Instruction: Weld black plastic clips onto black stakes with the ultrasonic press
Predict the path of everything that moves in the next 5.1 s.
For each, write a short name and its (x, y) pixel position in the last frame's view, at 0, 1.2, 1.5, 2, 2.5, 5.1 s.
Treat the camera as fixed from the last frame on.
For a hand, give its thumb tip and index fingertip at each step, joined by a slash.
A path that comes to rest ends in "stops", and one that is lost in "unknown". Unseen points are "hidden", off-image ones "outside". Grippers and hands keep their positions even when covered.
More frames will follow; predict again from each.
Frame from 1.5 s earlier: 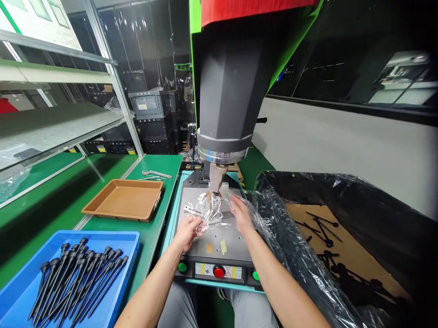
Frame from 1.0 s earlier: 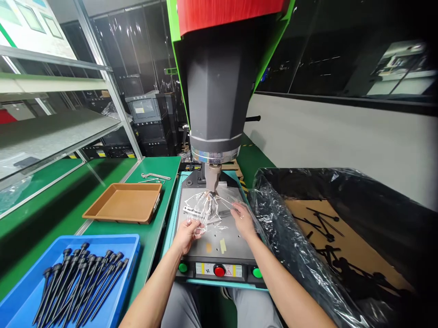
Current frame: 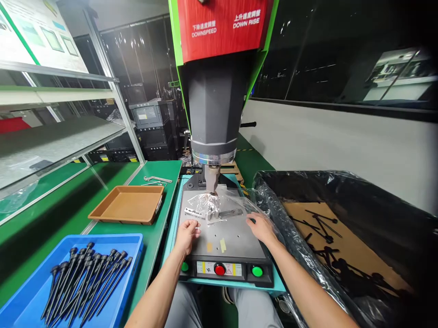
left hand: (199, 220)/(197, 224) (190, 230)/(185, 227) (176, 253)/(170, 244) (183, 263)/(174, 252) (185, 267)/(174, 252) (196, 207)/(199, 210)
right hand: (247, 218)/(245, 217) (259, 266)/(256, 259) (267, 282)/(270, 272) (259, 272)/(270, 267) (260, 275)/(270, 267) (212, 208)/(217, 199)

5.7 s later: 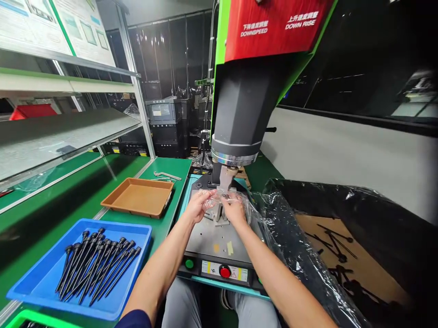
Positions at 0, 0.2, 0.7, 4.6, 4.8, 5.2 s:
left hand: (211, 193)/(211, 195) (216, 199)/(215, 200) (214, 200)/(214, 201) outside outside outside/(197, 322)

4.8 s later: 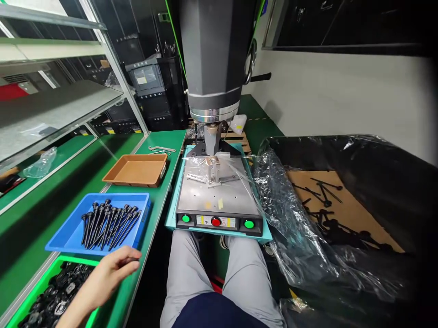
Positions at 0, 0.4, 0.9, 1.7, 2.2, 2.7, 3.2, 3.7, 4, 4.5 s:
black plastic stake: hidden hidden hidden (218, 235) (218, 240) (214, 242) (217, 241) (233, 250) (232, 239) (213, 221)
small black plastic clip: hidden (185, 255) (204, 246) (205, 237) (204, 236) (205, 241) (207, 239) (221, 228) (224, 217) (203, 206)
left hand: (138, 265)/(139, 261) (190, 262)/(189, 254) (210, 250)/(211, 245) (206, 245)/(206, 233) (203, 241)/(203, 229) (205, 247)/(208, 235) (207, 244)/(209, 233) (218, 225)/(221, 217) (202, 183)/(201, 182) (195, 185)/(192, 185)

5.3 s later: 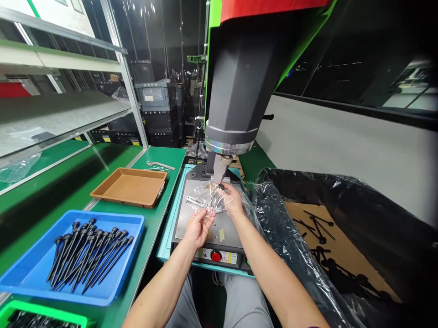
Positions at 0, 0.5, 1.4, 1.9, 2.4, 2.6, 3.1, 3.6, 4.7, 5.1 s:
left hand: (206, 210)/(204, 210) (204, 208)/(203, 209) (206, 209)/(204, 210) (206, 211)/(204, 212) (206, 214)/(204, 215) (207, 219)/(205, 220) (182, 249)/(169, 235) (181, 249)/(172, 236) (198, 205)/(193, 197) (198, 208)/(194, 213)
right hand: (217, 189)/(218, 183) (217, 185)/(216, 183) (231, 187)/(231, 181) (229, 198)/(225, 192) (221, 217)/(222, 206) (222, 230)/(222, 220) (255, 264)/(266, 257) (254, 261)/(263, 256) (258, 265)/(264, 258) (226, 248)/(224, 240)

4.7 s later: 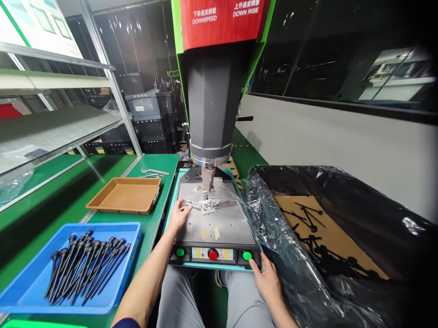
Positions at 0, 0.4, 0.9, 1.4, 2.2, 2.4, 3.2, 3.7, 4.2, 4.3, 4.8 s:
black plastic stake: (208, 195) (208, 195) (208, 191) (211, 187) (205, 239) (204, 239) (206, 248) (199, 255) (193, 254) (186, 261) hidden
small black plastic clip: hidden hidden (208, 186) (210, 198) (214, 224) (214, 223) (206, 238) (196, 235) (190, 238) (187, 243) hidden
left hand: (191, 206)/(186, 200) (191, 209)/(188, 214) (192, 205)/(191, 208) (194, 199)/(193, 203) (184, 218)/(178, 211) (206, 245)/(203, 237) (203, 248)/(206, 246) (199, 259)/(203, 258) (199, 263)/(201, 267) (192, 268)/(193, 273) (112, 275)/(110, 274)
right hand: (253, 258)/(259, 252) (221, 245)/(219, 238) (207, 202)/(207, 191) (208, 185)/(207, 183) (216, 225)/(212, 221) (216, 226)/(212, 221) (200, 246)/(207, 237) (195, 246)/(195, 236) (187, 249)/(189, 232) (185, 252)/(187, 233) (195, 258)/(195, 248)

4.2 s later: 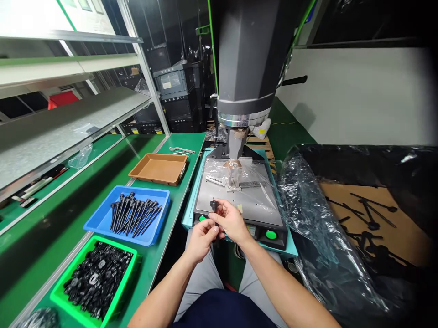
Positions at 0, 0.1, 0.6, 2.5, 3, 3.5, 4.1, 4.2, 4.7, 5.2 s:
small black plastic clip: hidden hidden hidden (197, 242) (210, 234) (227, 229) (226, 237) (227, 238) (228, 238) (229, 246)
left hand: (221, 226)/(223, 230) (214, 229)/(215, 233) (151, 224)/(150, 223) (201, 243)/(199, 242) (212, 237)/(212, 233) (229, 237)/(227, 227) (229, 246)/(226, 236) (229, 246)/(226, 235) (229, 247)/(225, 238) (230, 255)/(225, 247)
right hand: (210, 214)/(213, 201) (208, 216)/(212, 202) (217, 222)/(218, 215) unknown

